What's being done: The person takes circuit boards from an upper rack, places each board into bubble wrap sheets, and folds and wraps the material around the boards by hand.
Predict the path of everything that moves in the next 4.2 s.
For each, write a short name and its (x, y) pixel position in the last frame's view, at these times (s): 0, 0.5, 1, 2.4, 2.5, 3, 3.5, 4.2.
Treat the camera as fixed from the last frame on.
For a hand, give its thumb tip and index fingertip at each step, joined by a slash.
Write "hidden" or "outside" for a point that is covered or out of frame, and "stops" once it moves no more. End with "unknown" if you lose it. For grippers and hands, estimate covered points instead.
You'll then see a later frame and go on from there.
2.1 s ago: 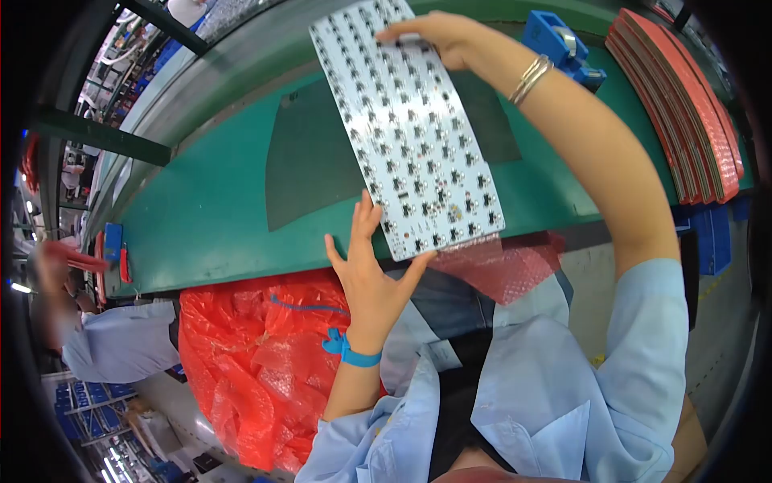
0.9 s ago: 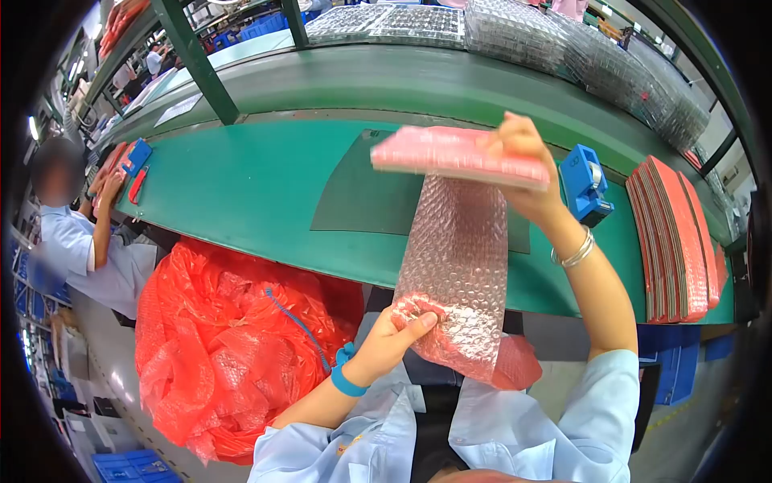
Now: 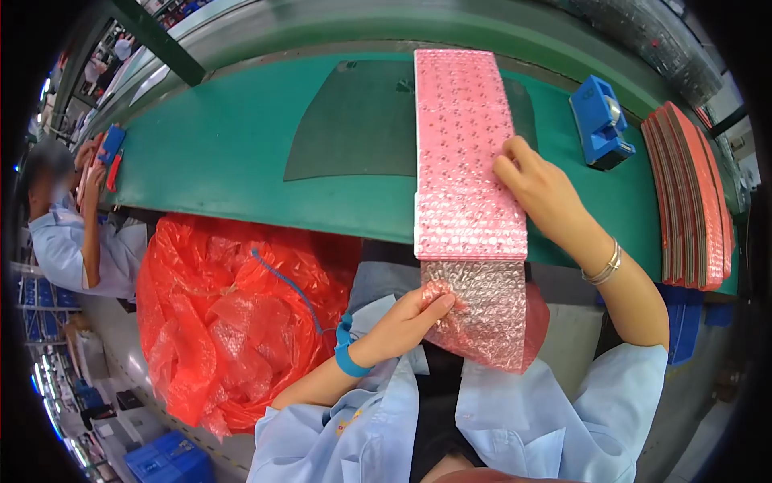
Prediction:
pink bubble wrap sheet: (470, 211) (469, 209) (469, 209) (476, 190) (477, 192) (469, 189) stops
left hand: (448, 299)/(462, 308) (432, 267)/(441, 255) (437, 274)/(438, 261) (443, 84)/(432, 63) (444, 85)/(435, 63) (439, 81)/(435, 61) (441, 81)/(439, 62) (452, 93)/(450, 72)
right hand: (512, 181)/(505, 174) (498, 253)/(492, 200) (495, 262)/(490, 206) (523, 108)/(505, 89) (518, 109)/(499, 89) (514, 112)/(498, 88) (518, 105)/(500, 87) (526, 95)/(501, 85)

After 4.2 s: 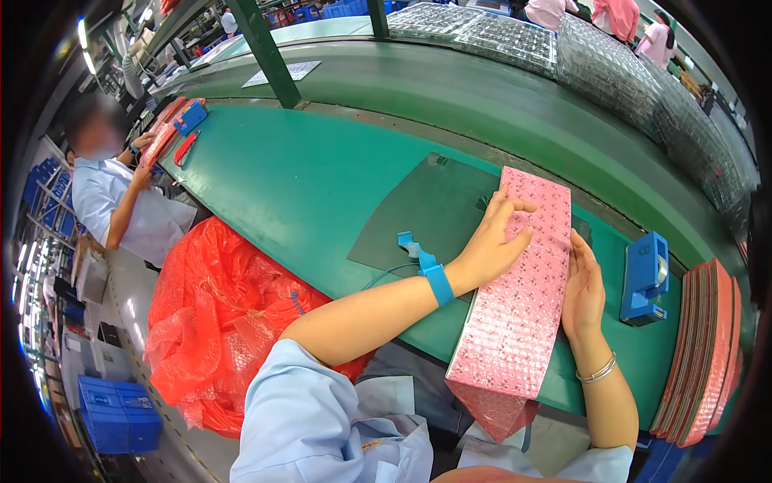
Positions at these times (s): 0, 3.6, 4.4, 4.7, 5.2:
stack of white circuit boards: (516, 287) hidden (517, 285) (517, 285) (537, 275)

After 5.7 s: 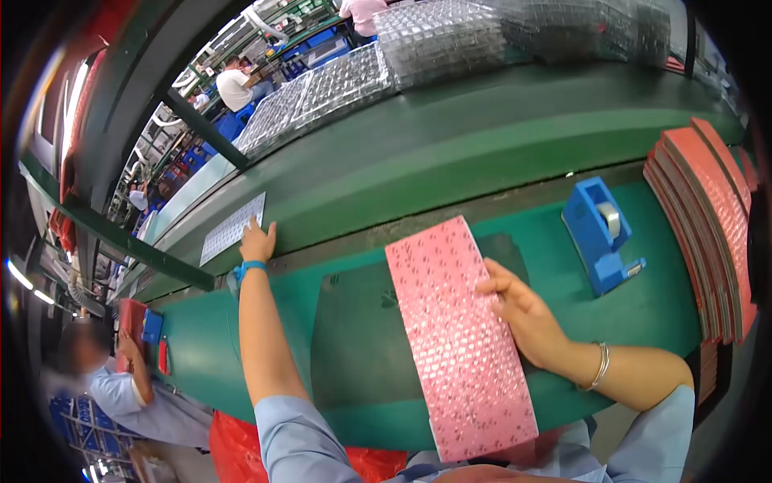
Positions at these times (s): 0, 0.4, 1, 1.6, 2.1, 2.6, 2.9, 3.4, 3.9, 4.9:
stack of white circuit boards: (461, 341) (452, 319) (452, 327) (441, 384) (441, 384) (489, 458) (492, 456) (486, 461) hidden hidden
pink bubble wrap sheet: (470, 368) (470, 360) (474, 365) (529, 441) (529, 441) (529, 441) (529, 441) (529, 441) (529, 441) (515, 414)
white circuit board: (233, 228) (239, 227) (212, 202) (436, 234) (478, 332) (472, 330) (474, 331) (472, 336) (473, 333) (463, 261)
left hand: (274, 225)/(251, 218) (271, 219)/(239, 221) (211, 196)/(206, 196) (284, 452)/(261, 419) (461, 464)/(459, 455) (459, 456)/(446, 441) (460, 457)/(447, 441) (468, 462)/(425, 411) (487, 447)/(440, 395) (475, 461)/(489, 439)
right hand: (494, 310)/(477, 292) (491, 314)/(474, 295) (492, 313)/(475, 293) (575, 230)/(503, 232) (496, 302)/(500, 270) (483, 306)/(495, 267) (481, 305)/(499, 267) (478, 315)/(488, 304) (475, 287)/(479, 287) (479, 238)/(444, 178)

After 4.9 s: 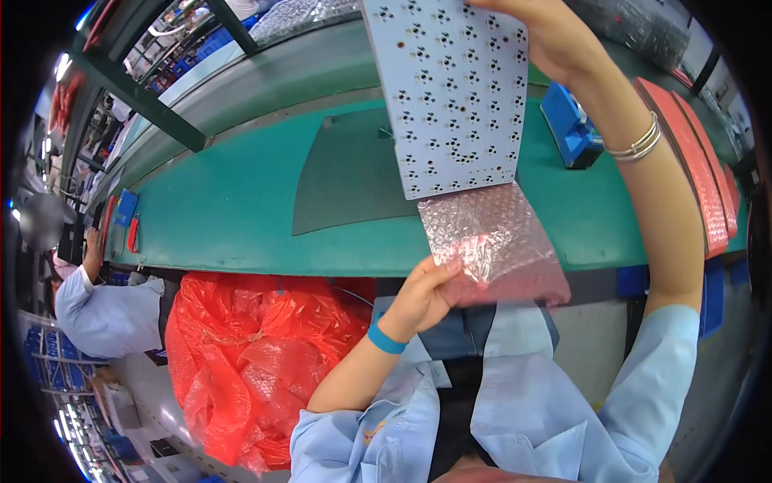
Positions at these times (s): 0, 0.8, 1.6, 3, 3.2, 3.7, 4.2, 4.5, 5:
stack of white circuit boards: hidden (375, 52) (440, 68) (454, 191) (453, 190) (458, 192) (455, 194) stops
pink bubble wrap sheet: (492, 244) (487, 239) (459, 227) (464, 225) (460, 219) (464, 221) (460, 221) (457, 220) (454, 223)
white circuit board: (456, 91) (451, 28) (444, 96) hidden hidden hidden hidden hidden hidden
left hand: (458, 264)/(472, 242) (481, 297)/(493, 276) (456, 323)/(464, 312) (404, 147)/(390, 124) (409, 104)/(386, 95) (433, 116)/(409, 97) (449, 106)/(434, 87) (448, 101)/(443, 86) (430, 87)/(428, 91)
right hand: (477, 9)/(458, 1) (469, 23)/outside (458, 107)/(466, 75) (472, 121)/(474, 92) (444, 120)/(459, 83) (449, 126)/(448, 89) (447, 134)/(458, 96) (448, 137)/(456, 97) (446, 137)/(454, 101)

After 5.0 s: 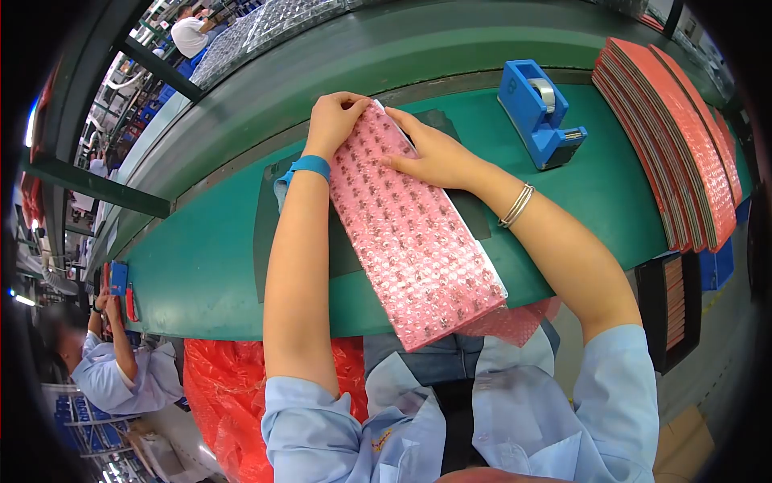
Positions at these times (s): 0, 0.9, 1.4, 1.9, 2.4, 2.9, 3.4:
stack of white circuit boards: (408, 227) (409, 228) (402, 231) (399, 225) (396, 218) (401, 220) (406, 211)
left hand: (362, 103)/(363, 107) (433, 347)/(383, 281) (436, 337)/(385, 286) unknown
right hand: (387, 162)/(390, 114) (393, 162)/(393, 131) (482, 325)/(472, 249) unknown

